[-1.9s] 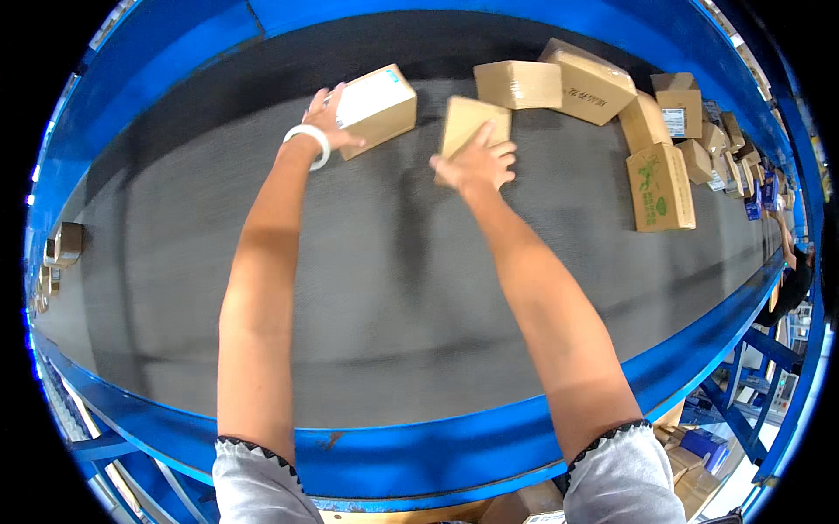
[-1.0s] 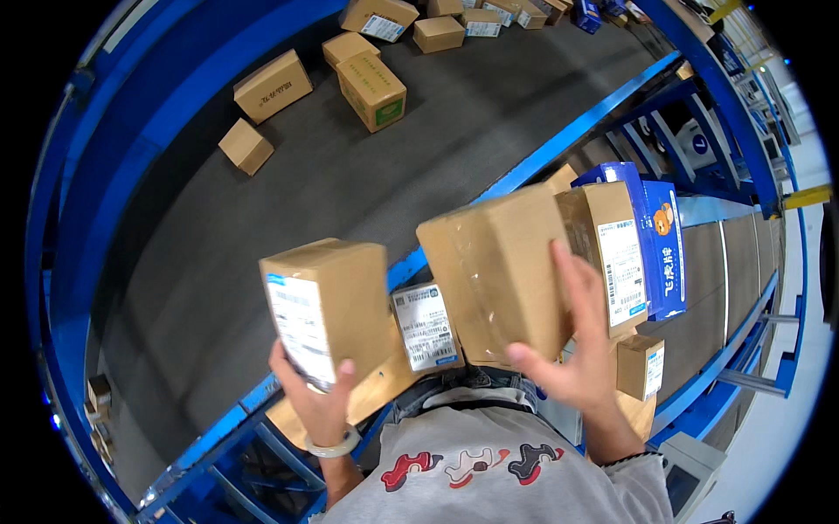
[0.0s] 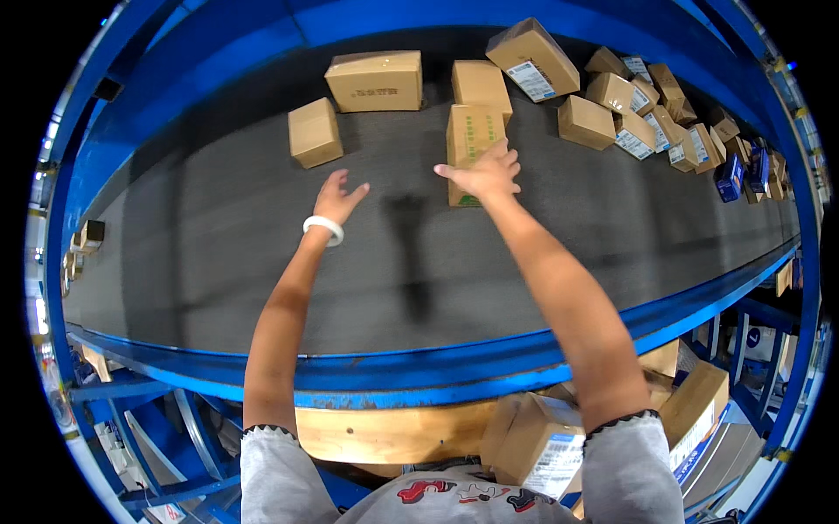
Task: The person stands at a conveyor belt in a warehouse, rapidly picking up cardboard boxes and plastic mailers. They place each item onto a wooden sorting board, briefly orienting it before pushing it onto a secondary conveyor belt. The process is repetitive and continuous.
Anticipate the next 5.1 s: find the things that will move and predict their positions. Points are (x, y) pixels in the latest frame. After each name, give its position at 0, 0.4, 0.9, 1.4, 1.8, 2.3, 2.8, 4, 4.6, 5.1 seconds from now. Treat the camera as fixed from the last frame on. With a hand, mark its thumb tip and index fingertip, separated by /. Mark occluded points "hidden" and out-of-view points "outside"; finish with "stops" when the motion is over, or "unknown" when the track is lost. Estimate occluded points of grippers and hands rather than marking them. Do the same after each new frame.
cardboard box with green print: (476, 151) (500, 188) (542, 235) (644, 223) (765, 366) (726, 382) (724, 406) (720, 412) stops
flat cardboard box with label: (481, 85) (481, 85) (452, 81) (417, 230) (497, 370) (520, 366) (547, 368) (547, 368) (547, 368) hidden
small taped cardboard box: hidden hidden hidden (761, 293) (761, 293) (761, 293) (761, 293) (603, 188) (657, 335) (498, 349)
cardboard box with side label: hidden hidden hidden (760, 293) (760, 293) (760, 293) (760, 293) (559, 209) (579, 335) (592, 352)
left hand: (369, 185)/(346, 171) (441, 124)/(418, 116) (478, 101)/(448, 73) (415, 263)/(421, 251) (538, 422)/(515, 383) (581, 412)/(579, 389) (527, 273)/(523, 245) (533, 190)/(522, 160) (570, 356)/(564, 317) (565, 251)/(556, 228)
right hand: (444, 171)/(507, 144) (527, 235)/(529, 167) (575, 275)/(591, 222) (706, 273)/(688, 229) (770, 395)/(787, 382) (743, 411)/(757, 393) (761, 370)/(781, 356) (588, 216)/(598, 205) (618, 361)/(650, 339) (678, 291)/(695, 265)

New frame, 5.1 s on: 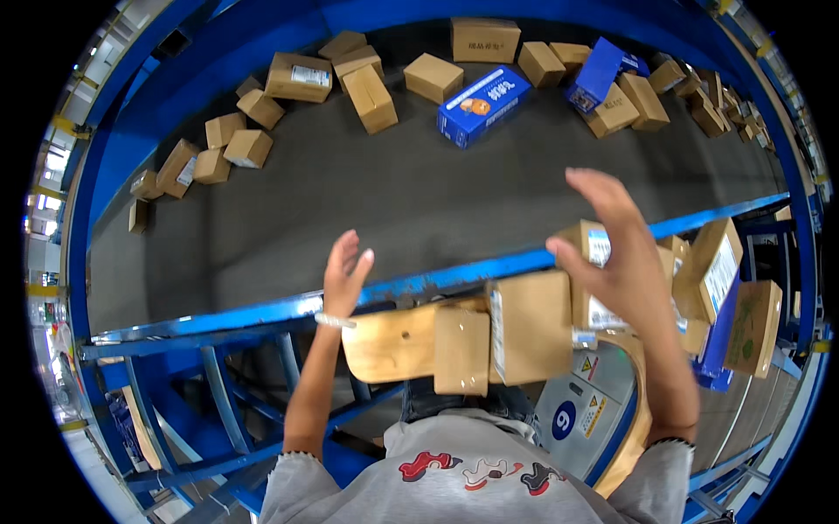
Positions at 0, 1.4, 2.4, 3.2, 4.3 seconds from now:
plain rectangular cardboard box: (434, 77) (409, 158) (506, 348) (506, 348) hidden
blue carton with cartoon tiger: (482, 105) (530, 76) (680, 281) stops
blue carton with cartoon tiger: (596, 75) (596, 75) (596, 75) (485, 102) (691, 261)
large plain cardboard box: (642, 101) (642, 101) (642, 101) (556, 113) (665, 239)
left hand: (373, 256)/(355, 231) (354, 193)/(341, 183) (455, 147)/(431, 106) (419, 143)/(399, 131) (620, 234)/(604, 214)
right hand: (556, 248)/(570, 178) (550, 114)/(546, 45) (591, 115)/(622, 94) (542, 125)/(559, 123) (730, 334)/(740, 309)

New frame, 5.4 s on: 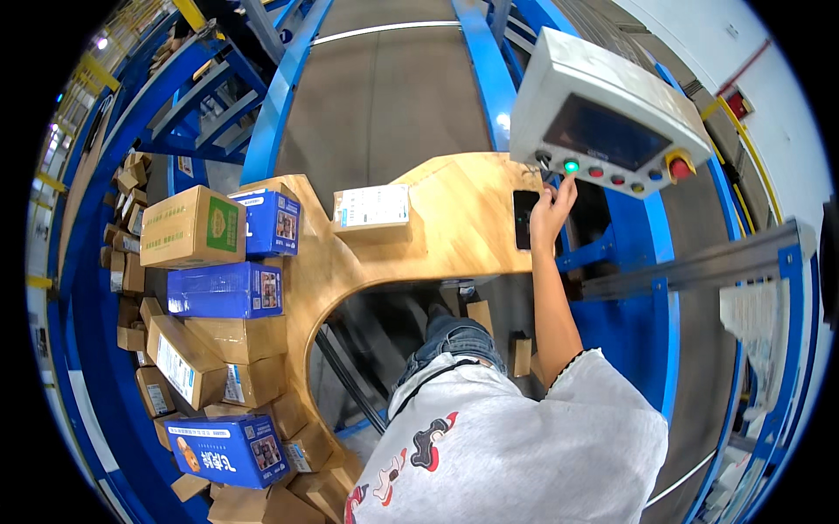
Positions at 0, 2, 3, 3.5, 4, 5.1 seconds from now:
cardboard box with green print: (193, 227) (141, 208) (312, 158) (338, 207) outside outside
blue carton with cartoon tiger: (269, 220) (269, 220) (269, 220) (269, 220) (269, 220) (440, 320)
left hand: (359, 392)/(337, 376) (159, 298)/(160, 287) (367, 213)/(325, 174) (421, 253)/(382, 227) (392, 222)/(374, 205) (407, 313)/(373, 285)
right hand: (550, 190)/(576, 171) (233, 233)/(236, 167) (503, 192)/(497, 177) (490, 233)/(471, 240) (405, 194)/(407, 204) (530, 320)/(522, 319)

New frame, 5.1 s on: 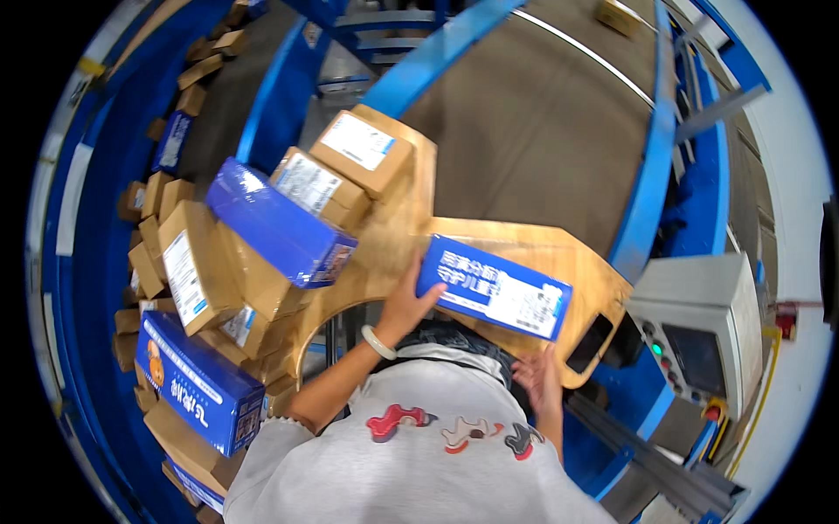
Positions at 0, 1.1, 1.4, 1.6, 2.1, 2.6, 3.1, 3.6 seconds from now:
blue carton with cartoon tiger: (496, 286) (635, 103) (635, 103) (635, 103) hidden hidden hidden hidden
blue carton with cartoon tiger: (278, 223) (285, 238) (400, 290) (473, 309) (484, 346) (482, 268) (537, 117) (537, 117)
squat cardboard box with white label: (361, 151) (361, 151) (361, 151) (361, 151) (361, 151) (361, 151) (361, 151) (454, 223)
left hand: (441, 287)/(419, 249) (256, 383)/(234, 351) (302, 351)/(270, 283) (382, 321)/(378, 282) (426, 362)/(426, 302) (432, 280)/(417, 238) (354, 132)/(332, 122) (442, 243)/(425, 205)
right hand: (545, 345)/(537, 343) (350, 270)/(334, 268) (485, 364)/(504, 284) (519, 374)/(556, 337) (519, 389)/(540, 378) (496, 288)/(497, 292) (433, 175)/(429, 182) (488, 258)/(498, 255)

